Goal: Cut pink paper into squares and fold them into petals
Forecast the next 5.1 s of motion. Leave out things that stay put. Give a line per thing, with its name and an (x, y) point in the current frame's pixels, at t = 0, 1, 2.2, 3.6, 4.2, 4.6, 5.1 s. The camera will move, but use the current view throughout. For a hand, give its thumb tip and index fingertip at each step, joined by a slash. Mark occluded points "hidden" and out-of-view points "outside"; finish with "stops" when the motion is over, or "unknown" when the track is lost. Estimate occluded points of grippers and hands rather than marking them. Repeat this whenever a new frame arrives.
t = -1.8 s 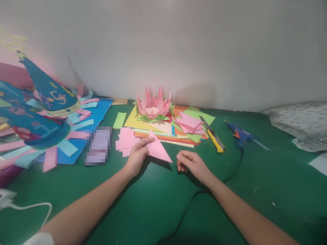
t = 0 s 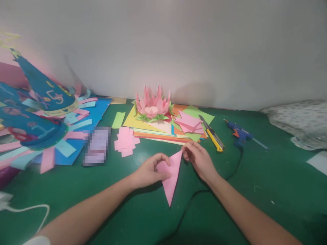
folded pink paper: (171, 175) (171, 173) (169, 157) (169, 160) (167, 162) (168, 165) (167, 169)
left hand: (172, 175)/(169, 166) (169, 162)/(170, 151) (165, 158)/(164, 153) (165, 158)/(166, 159) (167, 159)/(168, 158) (167, 161)/(168, 161) (167, 163)/(169, 164)
right hand: (185, 144)/(184, 147) (178, 155)/(178, 144) (175, 158)/(173, 154) (171, 158)/(169, 156) (171, 158)/(171, 159) (171, 160)/(170, 161) (172, 163)/(171, 166)

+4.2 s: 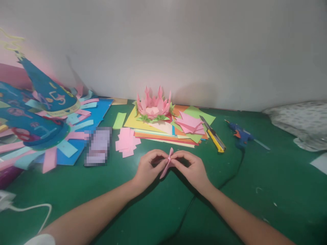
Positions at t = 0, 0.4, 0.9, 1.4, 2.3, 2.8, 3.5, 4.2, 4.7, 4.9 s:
folded pink paper: (168, 163) (169, 166) (167, 170) (173, 174) stops
left hand: (167, 160)/(169, 159) (168, 161)/(169, 162) (168, 164)/(170, 165) (169, 164)/(168, 165) (170, 165)/(168, 166) (171, 164)/(169, 167) (170, 163)/(168, 166) (172, 162)/(168, 166) (173, 166)/(170, 167) (174, 167)/(169, 166)
right hand: (172, 159)/(171, 160) (172, 161)/(171, 162) (172, 164)/(172, 167) (173, 163)/(172, 165) (171, 163)/(171, 165) (172, 161)/(172, 163) (171, 159)/(171, 163) (173, 163)/(172, 165) stops

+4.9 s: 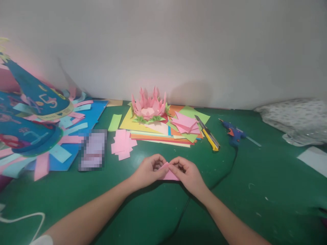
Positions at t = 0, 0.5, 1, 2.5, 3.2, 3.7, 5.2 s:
folded pink paper: (169, 174) (167, 168) (166, 167) (168, 161) (171, 172) (178, 165) (171, 173)
left hand: (170, 168)/(165, 167) (166, 163)/(166, 163) (166, 171)/(168, 161) (167, 165)/(168, 155) (170, 169)/(169, 170) (168, 164)/(168, 166) (167, 164)/(168, 162)
right hand: (168, 165)/(169, 168) (172, 164)/(170, 160) (173, 165)/(173, 164) (178, 158)/(175, 158) (171, 165)/(172, 169) (180, 156)/(183, 161) (170, 165)/(172, 165)

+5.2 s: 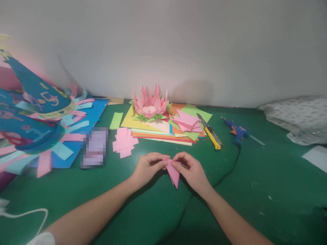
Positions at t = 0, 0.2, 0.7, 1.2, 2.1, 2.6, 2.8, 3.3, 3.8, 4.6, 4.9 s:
folded pink paper: (173, 171) (172, 171) (170, 174) (172, 173) (172, 177) (172, 178) (170, 179) (173, 181) (173, 181) (174, 172) (175, 176)
left hand: (168, 162)/(170, 160) (168, 162)/(170, 160) (169, 163)/(167, 165) (169, 161)/(170, 160) (169, 163)/(169, 162) (170, 162)/(169, 164) (170, 163)/(169, 165) (171, 163)/(169, 165) (171, 162)/(169, 164) (165, 156)/(162, 161) (170, 166)/(168, 168)
right hand: (172, 163)/(174, 163) (172, 163)/(173, 162) (171, 164)/(170, 166) (173, 163)/(171, 160) (171, 164)/(170, 164) (170, 164)/(172, 166) (170, 166)/(172, 168) (171, 166)/(173, 169) (170, 165)/(174, 169) (175, 160)/(177, 165) (173, 164)/(174, 168)

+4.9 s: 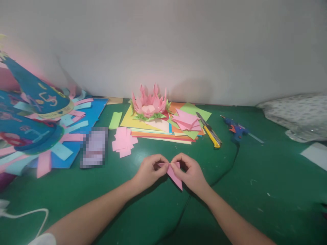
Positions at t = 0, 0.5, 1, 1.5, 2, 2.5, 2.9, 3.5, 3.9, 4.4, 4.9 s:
folded pink paper: (174, 175) (167, 155) (164, 162) (165, 161) (168, 162) (168, 164) (168, 163) (167, 164) (165, 163) stops
left hand: (169, 164)/(168, 167) (163, 151)/(159, 153) (165, 156)/(164, 154) (163, 155)/(164, 154) (168, 162)/(167, 158) (167, 160)/(171, 159) (168, 162)/(170, 160) (170, 162)/(171, 159) (170, 165)/(170, 157) (170, 167)/(171, 156) (170, 164)/(169, 155)
right hand: (173, 163)/(173, 166) (180, 154)/(180, 153) (174, 161)/(169, 156) (173, 161)/(169, 156) (176, 161)/(173, 158) (177, 161)/(175, 159) (176, 160)/(174, 161) (172, 161)/(172, 163) (172, 161)/(171, 162) (172, 161)/(171, 162) (172, 163)/(168, 160)

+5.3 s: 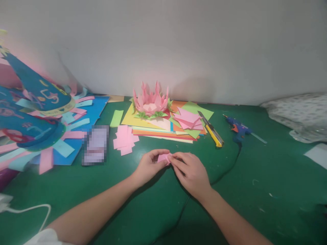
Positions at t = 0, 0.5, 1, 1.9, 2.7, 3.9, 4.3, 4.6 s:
folded pink paper: (164, 159) (164, 158) (165, 158) (169, 163) (168, 165) (165, 153) (166, 155) (167, 156)
left hand: (171, 161)/(169, 152) (171, 162)/(169, 152) (171, 160)/(169, 153) (173, 166)/(167, 151) (174, 163)/(168, 152) (164, 150)/(160, 152) (165, 152)/(160, 153) (164, 153)/(166, 154)
right hand: (174, 163)/(167, 159) (175, 163)/(166, 159) (175, 164)/(167, 161) (174, 161)/(173, 162) (173, 160)/(173, 163) (170, 169)/(175, 160) (174, 163)/(174, 160) (172, 165)/(174, 160)

